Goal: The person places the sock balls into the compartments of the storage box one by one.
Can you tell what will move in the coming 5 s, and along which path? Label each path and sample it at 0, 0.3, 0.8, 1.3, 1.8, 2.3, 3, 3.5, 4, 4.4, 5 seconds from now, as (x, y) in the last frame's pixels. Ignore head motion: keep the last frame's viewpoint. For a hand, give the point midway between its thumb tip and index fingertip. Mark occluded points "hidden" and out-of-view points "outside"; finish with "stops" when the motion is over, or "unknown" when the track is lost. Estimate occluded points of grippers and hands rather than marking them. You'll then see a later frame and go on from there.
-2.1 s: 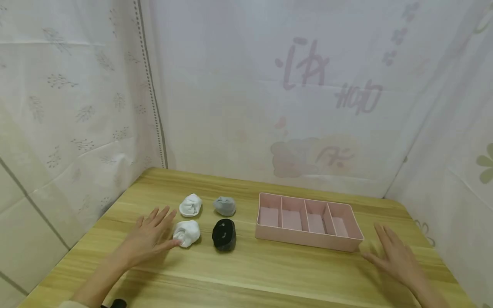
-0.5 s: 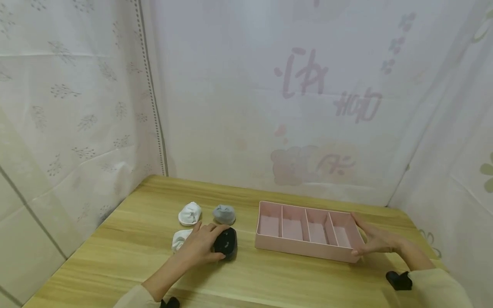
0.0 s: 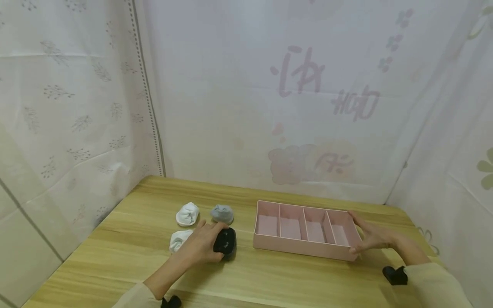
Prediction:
black sock ball: (225, 243) (225, 243) (228, 246) (231, 227) (262, 212) (265, 221) stops
left hand: (218, 242) (221, 242) (222, 246) (227, 225) (259, 211) (265, 219) (266, 224) (265, 226) (264, 222) (241, 224) (189, 233)

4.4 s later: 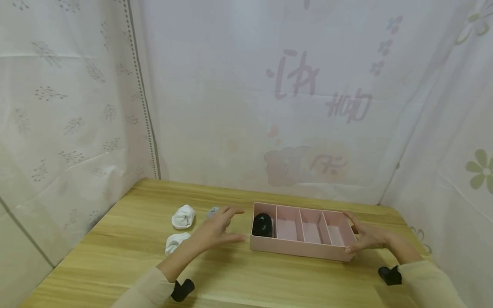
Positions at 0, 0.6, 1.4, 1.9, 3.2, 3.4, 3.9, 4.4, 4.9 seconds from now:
white sock ball: (176, 244) (176, 244) (184, 246) (186, 244) (255, 212) (267, 211) (290, 217) (293, 224) (291, 229)
left hand: (238, 226) (186, 235) (180, 248) (182, 246) (252, 213) (264, 211) (287, 218) (289, 224) (286, 229)

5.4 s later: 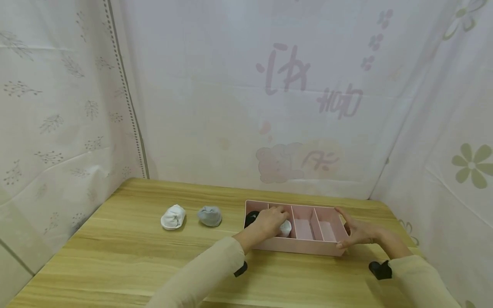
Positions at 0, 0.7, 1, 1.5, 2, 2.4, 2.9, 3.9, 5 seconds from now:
gray sock ball: (210, 216) (210, 216) (210, 216) (210, 216) (210, 216) (210, 216) (210, 216) (217, 215) (262, 201)
left hand: (278, 227) (283, 227) (284, 222) (266, 213) (234, 209) (217, 211) (210, 217) (209, 215) (255, 201)

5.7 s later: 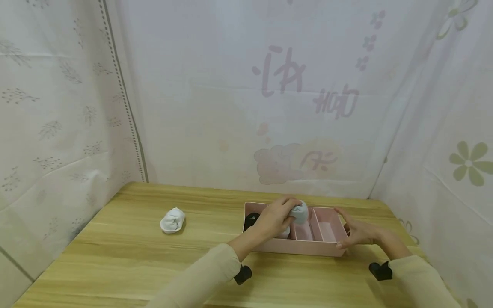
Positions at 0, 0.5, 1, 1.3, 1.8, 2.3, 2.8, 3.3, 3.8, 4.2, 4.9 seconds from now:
gray sock ball: (299, 212) (307, 226) (308, 230) (309, 230) (308, 232) (305, 229) stops
left hand: (293, 212) (304, 224) (303, 228) (303, 230) (303, 233) (307, 231) (303, 229) (280, 223) (253, 217) (233, 214) (198, 213)

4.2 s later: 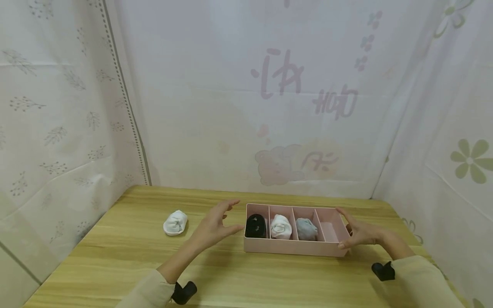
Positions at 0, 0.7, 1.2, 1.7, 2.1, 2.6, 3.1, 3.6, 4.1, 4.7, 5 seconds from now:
white sock ball: (175, 222) (175, 222) (175, 222) (178, 221) (178, 219) (187, 215) (224, 201) (256, 202) (284, 204) (312, 211) (320, 213)
left hand: (235, 215) (200, 215) (186, 216) (178, 221) (175, 222) (183, 217) (222, 203) (257, 204) (286, 205) (315, 213) (322, 214)

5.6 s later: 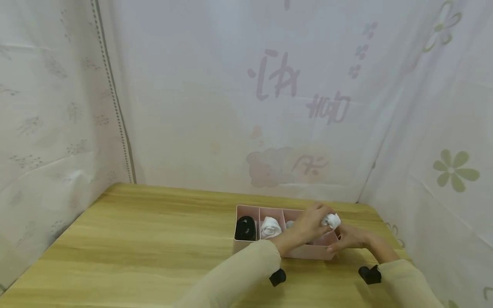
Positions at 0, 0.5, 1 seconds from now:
white sock ball: (330, 222) (328, 229) (327, 237)
left hand: (328, 223) (327, 231) (324, 240)

